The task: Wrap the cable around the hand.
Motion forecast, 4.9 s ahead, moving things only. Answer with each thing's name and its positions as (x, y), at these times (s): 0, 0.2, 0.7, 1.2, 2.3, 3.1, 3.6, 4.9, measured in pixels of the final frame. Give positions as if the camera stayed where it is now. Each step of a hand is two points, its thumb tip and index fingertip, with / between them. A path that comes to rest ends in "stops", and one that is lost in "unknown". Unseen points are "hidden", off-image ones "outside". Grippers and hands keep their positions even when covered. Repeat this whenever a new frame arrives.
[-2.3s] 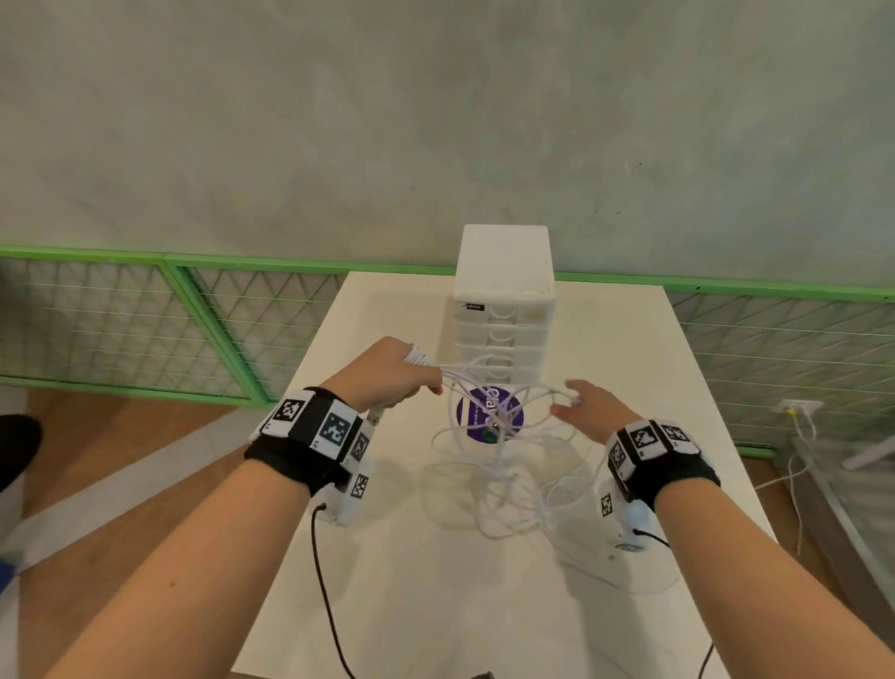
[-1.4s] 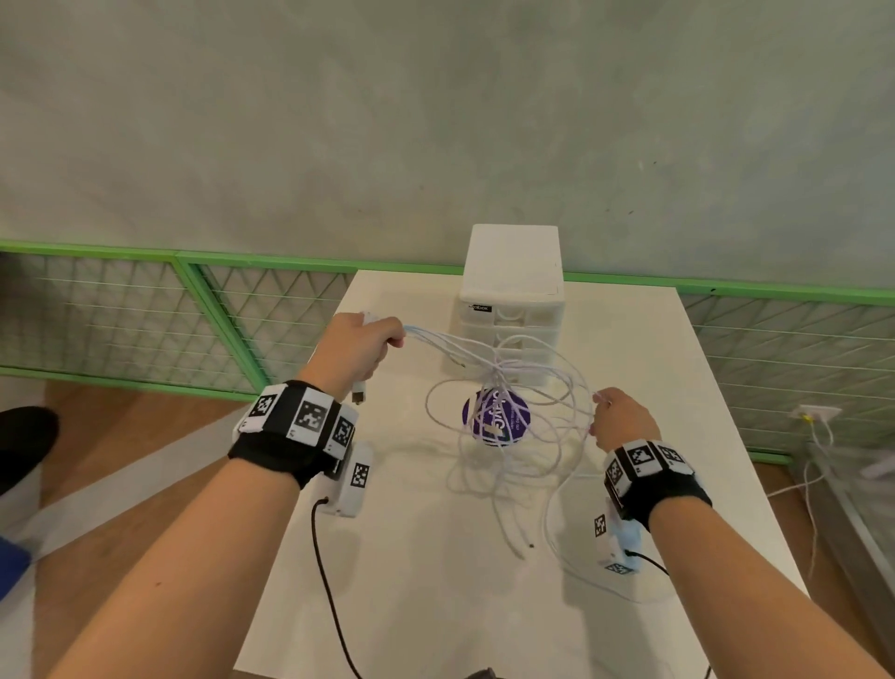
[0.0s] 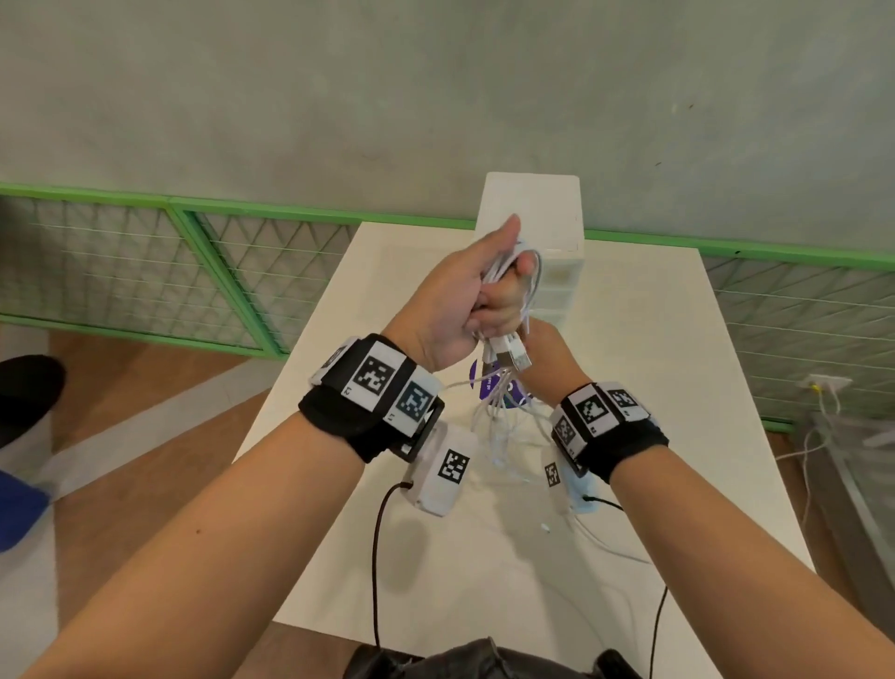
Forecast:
bunch of white cables: (503, 343) (495, 332) (484, 357) (500, 355) (501, 351) (497, 322) (493, 348) (503, 323)
left hand: (511, 222)/(526, 274) (478, 195)/(495, 243) (425, 202)/(442, 245) (479, 291)/(464, 326) (488, 321)/(452, 328) (522, 309)/(493, 318) (486, 333)/(453, 340) (512, 187)/(529, 242)
right hand: (489, 344)/(493, 353) (485, 349)/(488, 361) (490, 382)/(495, 349) (531, 331)/(532, 327) (554, 328)/(543, 297) (521, 238)/(508, 203) (605, 273)/(603, 247) (499, 331)/(491, 352)

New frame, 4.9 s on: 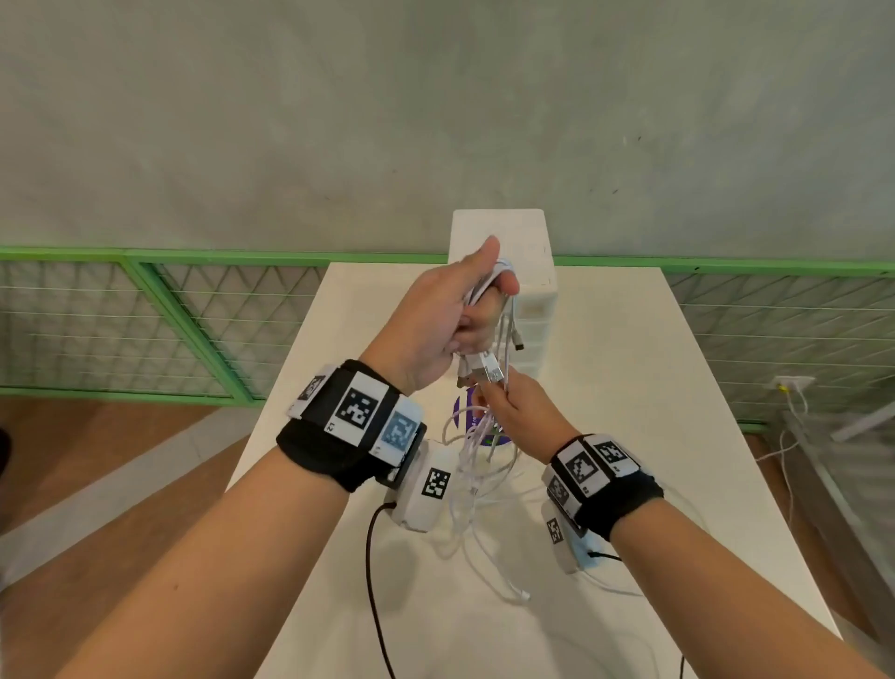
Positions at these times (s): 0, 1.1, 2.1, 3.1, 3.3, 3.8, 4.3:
bunch of white cables: (487, 371) (516, 428) (491, 377) (473, 369) (470, 368) (471, 353) (468, 378)
left hand: (484, 238)/(507, 293) (518, 395)/(471, 415) (477, 324)/(466, 357) (450, 315)/(446, 343) (471, 327)/(464, 352) (486, 330)/(477, 360) (482, 379)/(456, 391)
right hand: (482, 375)/(476, 398) (532, 406)/(511, 402) (533, 374)/(531, 358) (537, 407)/(522, 401) (531, 381)/(508, 361) (507, 396)/(500, 394) (504, 371)/(492, 357)

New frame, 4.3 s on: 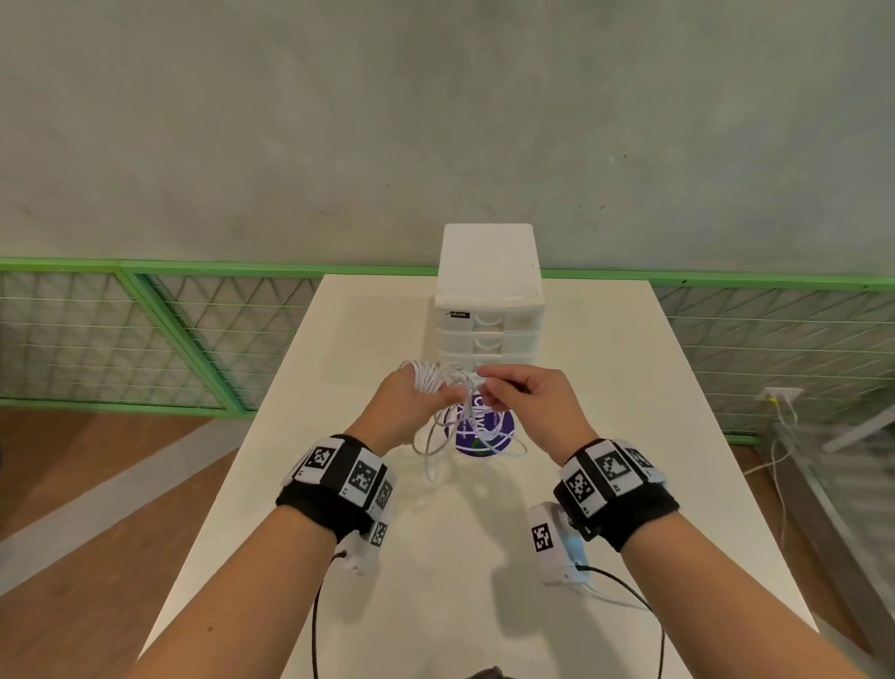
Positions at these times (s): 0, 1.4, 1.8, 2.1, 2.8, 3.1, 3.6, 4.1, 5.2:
bunch of white cables: (454, 389) (437, 364) (426, 368) (400, 361) (446, 383) (422, 372) (409, 397) (374, 384) (453, 343)
left hand: (469, 390)/(443, 402) (438, 360)/(436, 382) (426, 364)/(419, 377) (387, 353)/(377, 363) (442, 387)/(432, 394) (417, 371)/(410, 396) (394, 397)/(363, 412) (338, 374)/(318, 399) (442, 326)/(428, 344)
right hand: (490, 382)/(478, 368) (502, 401)/(505, 389) (491, 460)/(501, 444) (566, 443)/(549, 434) (509, 402)/(497, 391) (466, 452)/(457, 433) (508, 375)/(499, 379) (559, 395)/(586, 399) (497, 393)/(512, 402)

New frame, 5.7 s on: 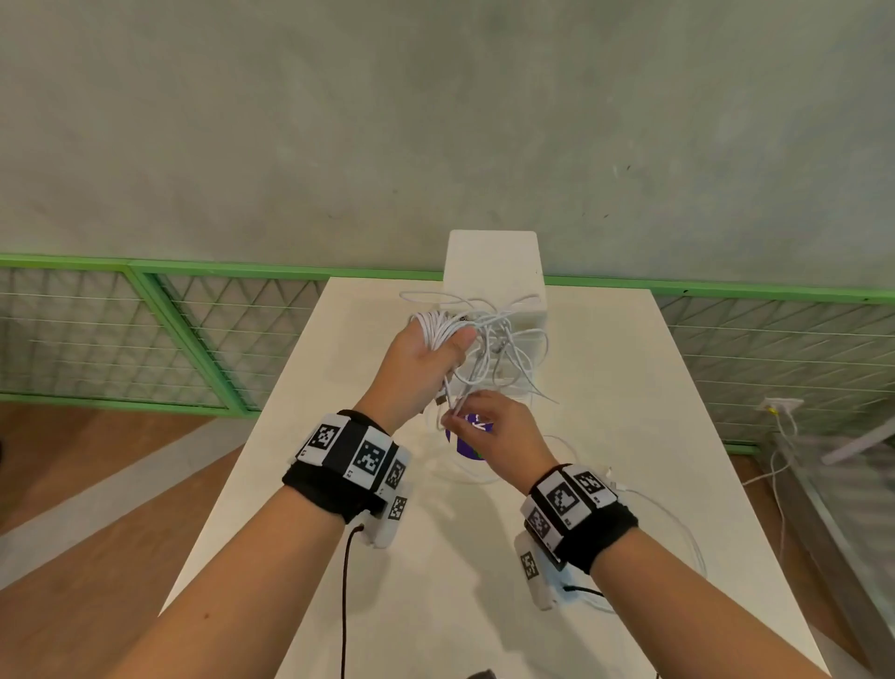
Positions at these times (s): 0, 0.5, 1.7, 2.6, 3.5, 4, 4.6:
bunch of white cables: (473, 339) (445, 347) (433, 331) (472, 336) (489, 339) (378, 298) (422, 327)
left hand: (469, 326)/(453, 348) (434, 331)/(405, 347) (422, 311)/(399, 325) (459, 311)/(447, 330) (466, 317)/(470, 329) (347, 274)/(342, 282) (413, 300)/(403, 323)
right hand: (442, 418)/(449, 419) (489, 465)/(508, 483) (583, 478)/(569, 440) (462, 400)/(455, 406) (486, 389)/(480, 398) (526, 455)/(522, 448) (522, 421)/(524, 412)

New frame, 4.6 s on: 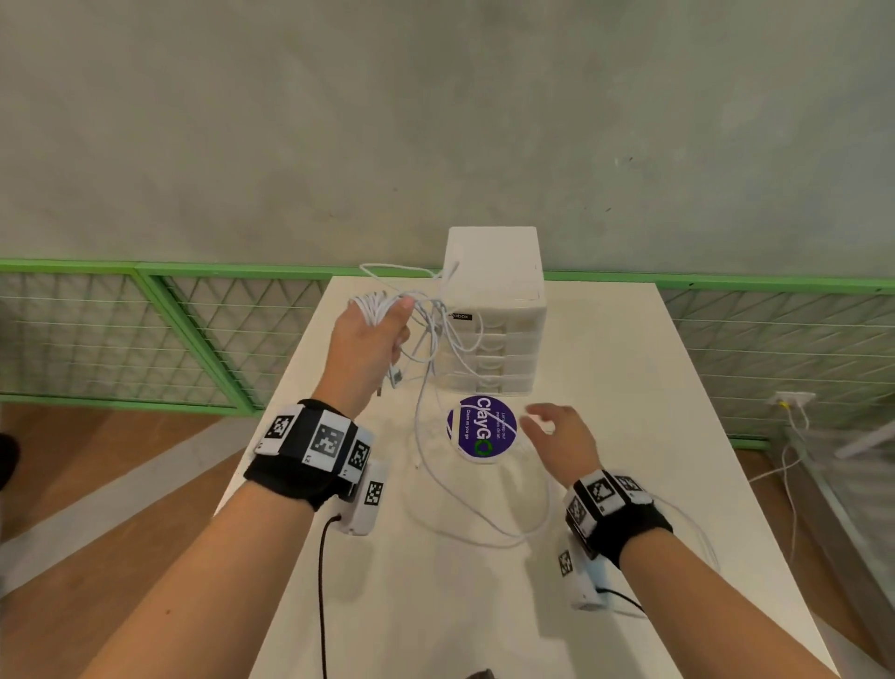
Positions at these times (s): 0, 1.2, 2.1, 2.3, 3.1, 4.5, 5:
bunch of white cables: (417, 325) (463, 359) (451, 379) (462, 386) (435, 389) (430, 367) (426, 383)
left hand: (408, 298)/(398, 321) (472, 372)/(448, 382) (448, 408)/(424, 408) (463, 413)/(432, 410) (437, 384)/(408, 397) (421, 358)/(389, 373) (429, 385)/(395, 398)
right hand: (522, 418)/(524, 409) (484, 383)/(487, 358) (517, 352)/(496, 318) (493, 361)/(472, 359) (506, 366)/(489, 342) (572, 378)/(553, 376) (546, 328)/(544, 338)

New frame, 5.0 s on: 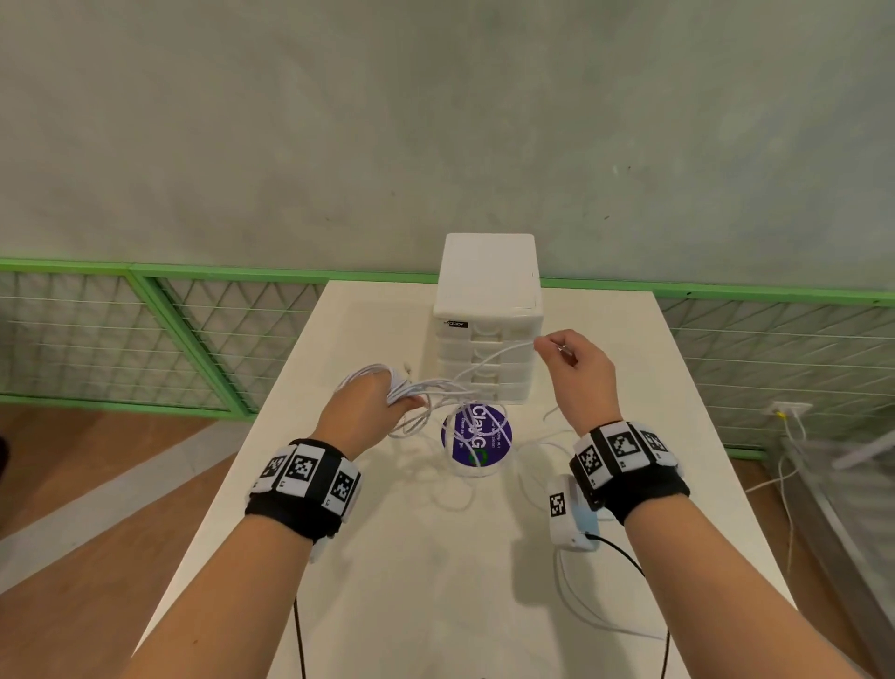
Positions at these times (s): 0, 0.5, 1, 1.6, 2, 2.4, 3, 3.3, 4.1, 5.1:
bunch of white cables: (420, 392) (438, 418) (456, 398) (450, 401) (468, 397) (483, 394) (471, 371) (430, 328) (472, 326) (438, 375)
left hand: (423, 394)/(387, 407) (449, 419)/(411, 421) (466, 409)/(435, 387) (444, 373)/(417, 394) (484, 383)/(448, 398) (499, 394)/(464, 418) (459, 339)/(438, 375) (395, 292)/(387, 330) (471, 311)/(451, 345) (393, 277)/(430, 299)
right hand: (542, 338)/(540, 348) (549, 330)/(548, 332) (480, 439)/(473, 421) (519, 388)/(528, 355) (483, 401)/(472, 395) (503, 389)/(486, 375) (502, 418)/(511, 399) (522, 429)/(535, 425) (495, 363)/(480, 356) (457, 435)/(446, 430)

